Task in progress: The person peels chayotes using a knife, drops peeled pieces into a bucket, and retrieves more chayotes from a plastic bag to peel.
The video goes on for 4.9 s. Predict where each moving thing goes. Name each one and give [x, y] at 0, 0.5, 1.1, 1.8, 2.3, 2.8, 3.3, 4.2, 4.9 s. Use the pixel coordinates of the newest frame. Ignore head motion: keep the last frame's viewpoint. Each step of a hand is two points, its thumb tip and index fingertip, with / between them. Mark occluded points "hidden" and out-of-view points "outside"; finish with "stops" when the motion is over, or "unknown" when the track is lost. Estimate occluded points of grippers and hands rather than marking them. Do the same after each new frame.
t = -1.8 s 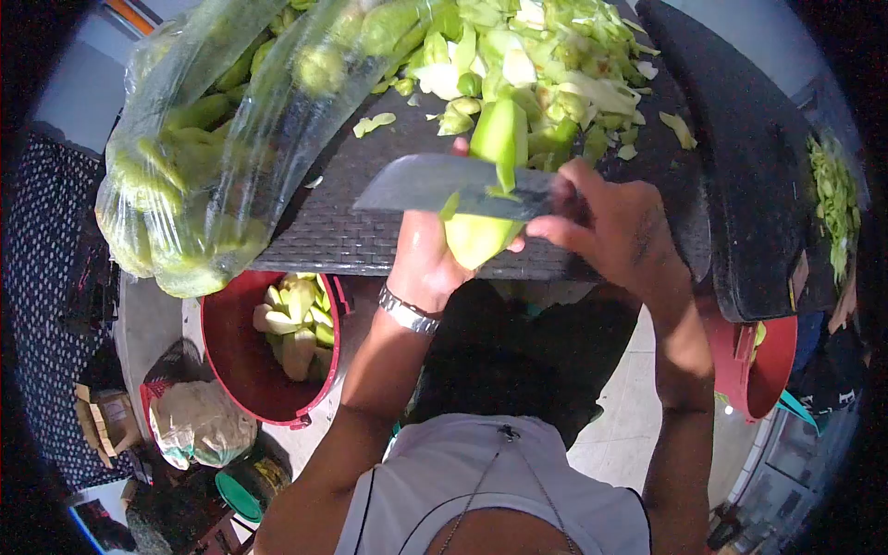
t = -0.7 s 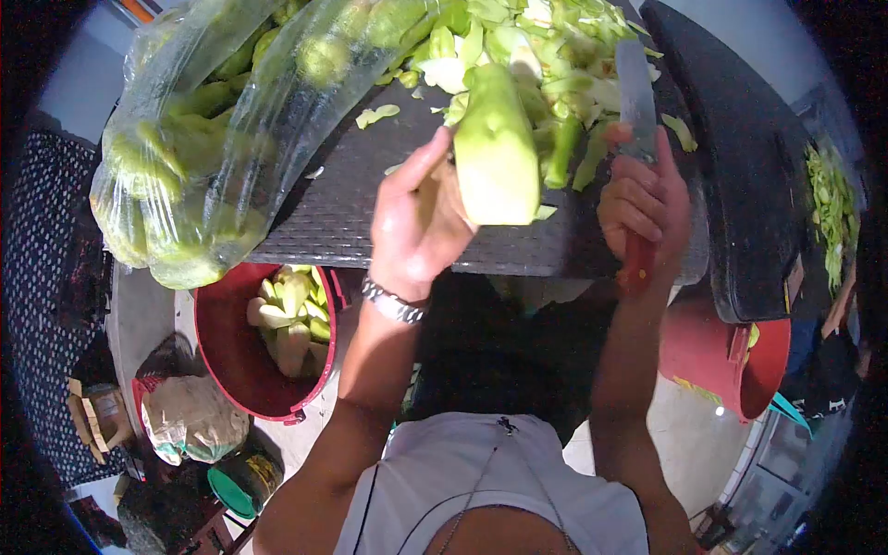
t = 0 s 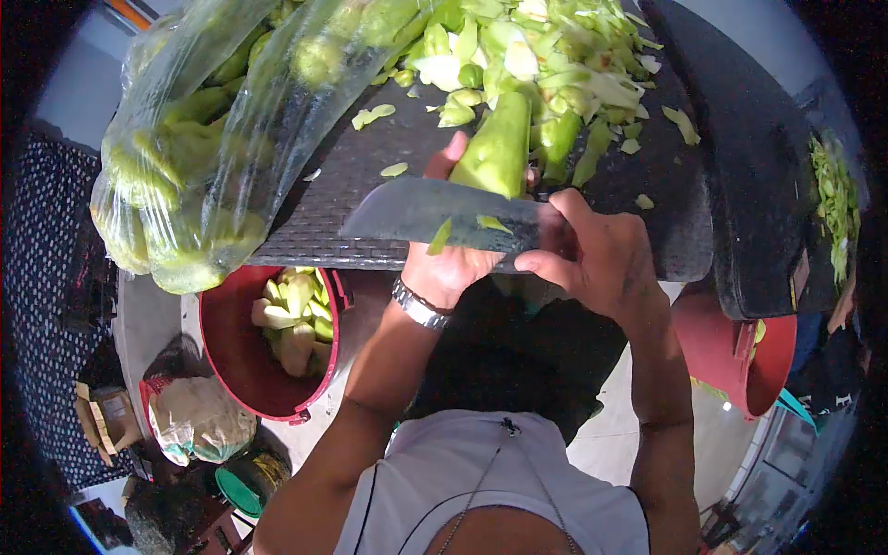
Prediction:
large knife with red-brown handle: [479, 222] [575, 108] [477, 243] [476, 261] [512, 183] [598, 115] [475, 224] [479, 250] [529, 200]
pale green chayote: [495, 164] [490, 184] [491, 174] [499, 187] [498, 219] [474, 167] [507, 170] [493, 188] [473, 215]
left hand: [451, 135]/[517, 143] [444, 142]/[526, 151] [442, 137]/[517, 141] [455, 145]/[528, 165] [442, 167]/[522, 178] [426, 140]/[500, 134] [440, 166]/[498, 158] [446, 141]/[511, 148] [436, 148]/[501, 160]
right hand: [520, 261]/[555, 217] [589, 159]/[616, 143] [524, 293]/[553, 226] [527, 299]/[553, 239] [555, 229]/[585, 192] [617, 141]/[604, 170] [522, 270]/[558, 228] [531, 291]/[561, 229] [564, 245]/[587, 199]

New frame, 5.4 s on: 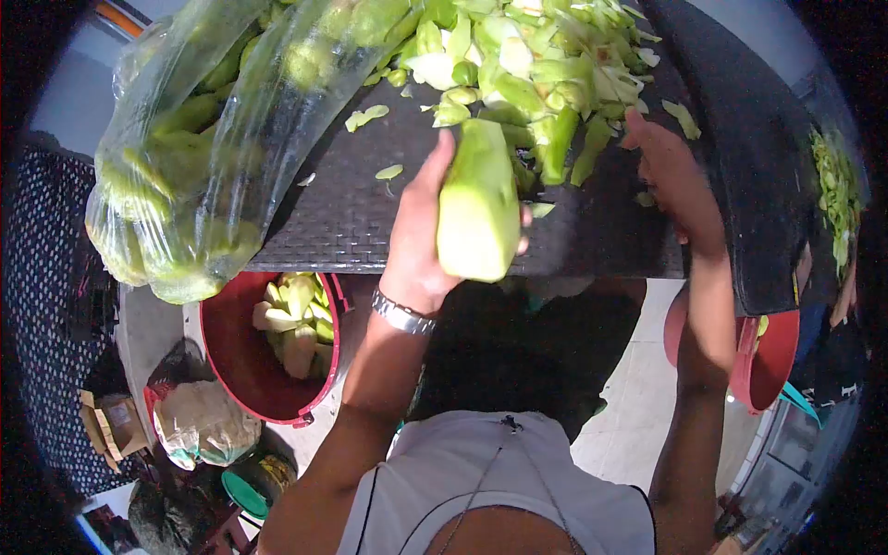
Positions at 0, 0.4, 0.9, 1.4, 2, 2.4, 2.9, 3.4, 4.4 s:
large knife with red-brown handle: [516, 181] [506, 163] [488, 217] [485, 213] [664, 126] [462, 199] [505, 213] [516, 175] [617, 130]
pale green chayote: [480, 201] [477, 154] [501, 152] [510, 158] [458, 174] [486, 159] [495, 164] [526, 123] [549, 132]
left hand: [439, 140]/[499, 150] [429, 122]/[482, 116] [440, 135]/[512, 129] [439, 150]/[502, 148] [421, 178]/[477, 122] [513, 235]/[472, 124] [514, 262]/[497, 165] [523, 221]/[540, 178] [521, 165]/[526, 100]
right hand: [630, 123]/[627, 139] [549, 224]/[568, 207] [550, 252]/[575, 196] [540, 256]/[559, 213] [691, 113]/[640, 135] [529, 241]/[560, 222] [553, 247]/[589, 201] [560, 212]/[581, 177] [596, 147]/[589, 183]

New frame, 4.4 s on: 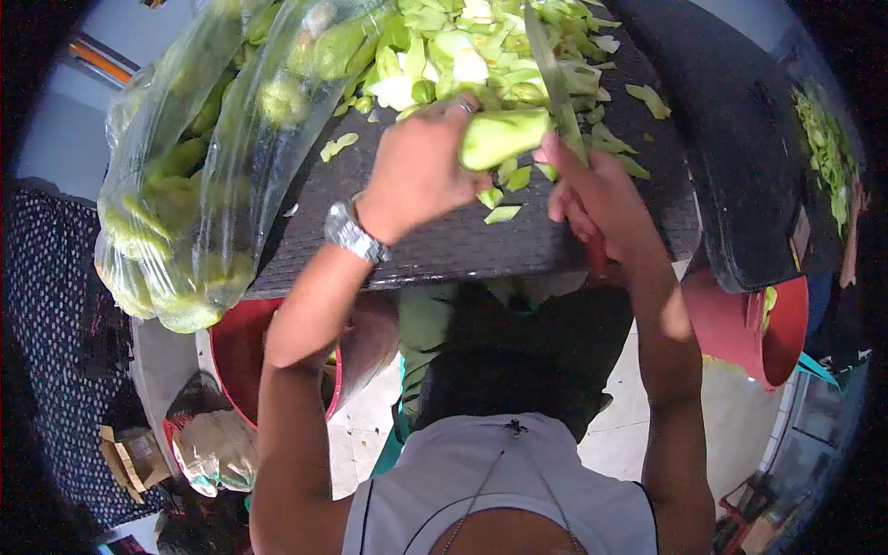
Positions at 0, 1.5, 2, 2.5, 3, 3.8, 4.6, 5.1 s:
large knife with red-brown handle: [566, 122] [460, 180] [513, 127] [554, 75] [441, 162] [447, 181] [547, 72] [439, 209]
pale green chayote: [499, 136] [471, 181] [452, 173] [417, 161] [426, 124] [464, 150] [386, 168] [448, 153]
left hand: [478, 173]/[474, 110] [430, 208]/[479, 193] [436, 165]/[480, 148] [412, 155]/[445, 130] [448, 185]/[417, 115] [492, 208]/[466, 148] [382, 193]/[412, 136] [493, 217]/[435, 154]
right hand: [544, 143]/[548, 180] [505, 227]/[549, 198] [539, 159]/[573, 145] [579, 95]/[591, 105] [488, 194]/[531, 164] [498, 211]/[530, 169] [572, 79]/[558, 133] [482, 242]/[525, 208]

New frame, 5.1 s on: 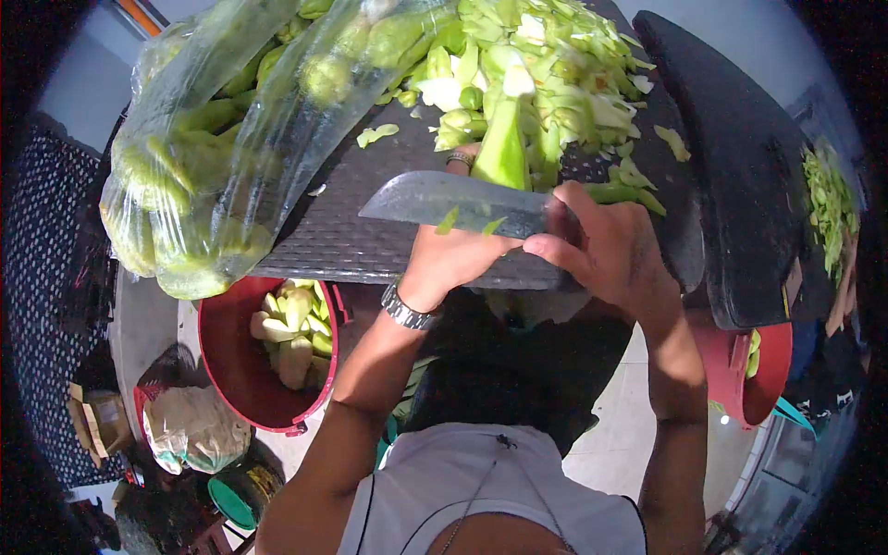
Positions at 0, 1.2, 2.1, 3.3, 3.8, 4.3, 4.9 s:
large knife with red-brown handle: [488, 211] [486, 179] [595, 150] [587, 188] [481, 246] [471, 254] [490, 235]
pale green chayote: [501, 160] [496, 201] [451, 217] [495, 180] [514, 180] [521, 196] [516, 206]
left hand: [532, 228]/[484, 159] [517, 239]/[510, 193] [408, 152]/[472, 150] [458, 119]/[505, 128] [482, 129]/[520, 125] [492, 146]/[527, 143] [469, 151]/[498, 148]
right hand: [529, 248]/[566, 224] [544, 225]/[567, 207] [616, 175]/[586, 213] [609, 232]/[568, 254] [526, 299]/[564, 196] [513, 301]/[560, 187] [522, 285]/[555, 192]

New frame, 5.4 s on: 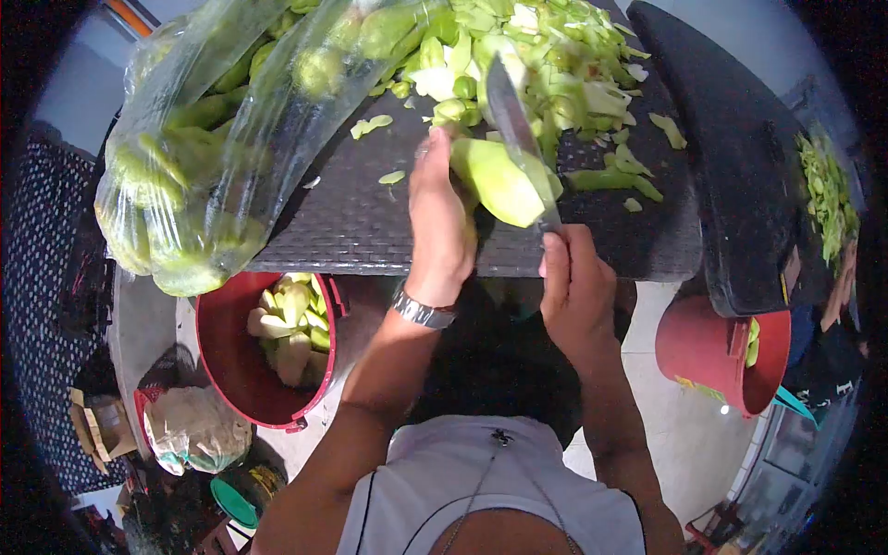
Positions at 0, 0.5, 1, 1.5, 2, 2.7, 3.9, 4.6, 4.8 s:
large knife with red-brown handle: [534, 173] [533, 228] [533, 211] [533, 208] [541, 216] [612, 191] [496, 186] [556, 98] [607, 156]
pale green chayote: [505, 180] [515, 214] [515, 214] [522, 206] [507, 239] [512, 183] [525, 154] [491, 162] [478, 147]
left hand: [433, 132]/[461, 121] [538, 180]/[521, 146] [529, 169]/[519, 126] [506, 160]/[506, 138] [517, 195]/[477, 126] [519, 199]/[503, 158] [484, 117]/[513, 117] [454, 119]/[474, 110] [438, 97]/[481, 94]
right hand: [546, 242]/[550, 240] [541, 258]/[553, 258] [551, 252]/[559, 233] [560, 235]/[570, 227] [548, 223]/[556, 224] [610, 202]/[599, 204] [502, 245]/[573, 144] [564, 131]/[586, 104] [589, 91]/[581, 93]

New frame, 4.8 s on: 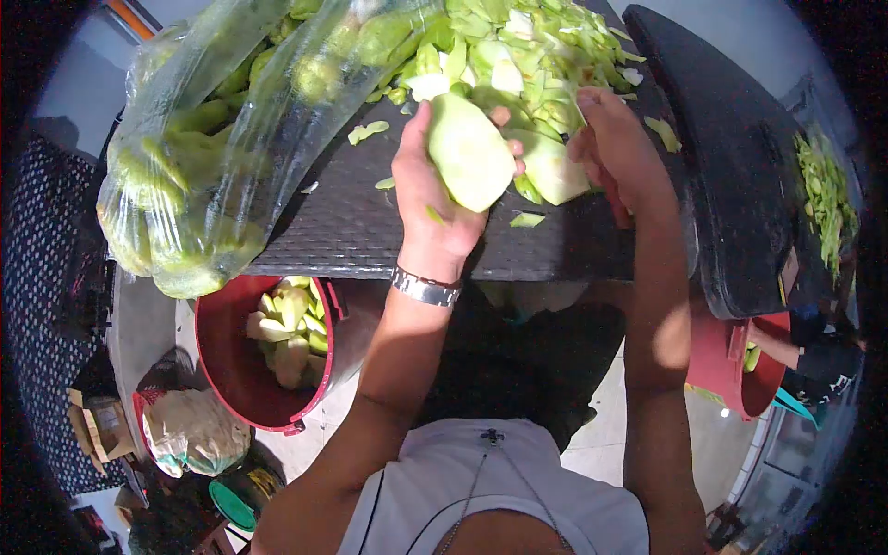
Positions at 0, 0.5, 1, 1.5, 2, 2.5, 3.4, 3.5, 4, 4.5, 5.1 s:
large knife with red-brown handle: [599, 160] [508, 134] [601, 113] [551, 237] [549, 225] [544, 228] [500, 221] [504, 212] [466, 176] [481, 172] [516, 166]
pale green chayote: [469, 153] [474, 148] [473, 165] [483, 160] [515, 192] [520, 195] [506, 172] [515, 178] [465, 149] [471, 178] [442, 169]
left hand: [431, 104]/[473, 100] [434, 108]/[466, 116] [432, 123]/[471, 111] [450, 113]/[482, 101] [479, 143]/[523, 142] [486, 142]/[524, 147] [443, 144]/[505, 132] [460, 157]/[506, 142] [414, 123]/[470, 118] [416, 129]/[462, 125] [396, 116]/[455, 116]
right hand: [581, 96]/[574, 98] [473, 212]/[490, 210] [577, 137]/[570, 135] [556, 255]/[547, 261] [554, 239]/[536, 249] [551, 243]/[529, 257] [506, 268]/[531, 265] [516, 253]/[538, 262] [484, 238]/[500, 165] [506, 218]/[517, 146] [519, 193]/[516, 191]

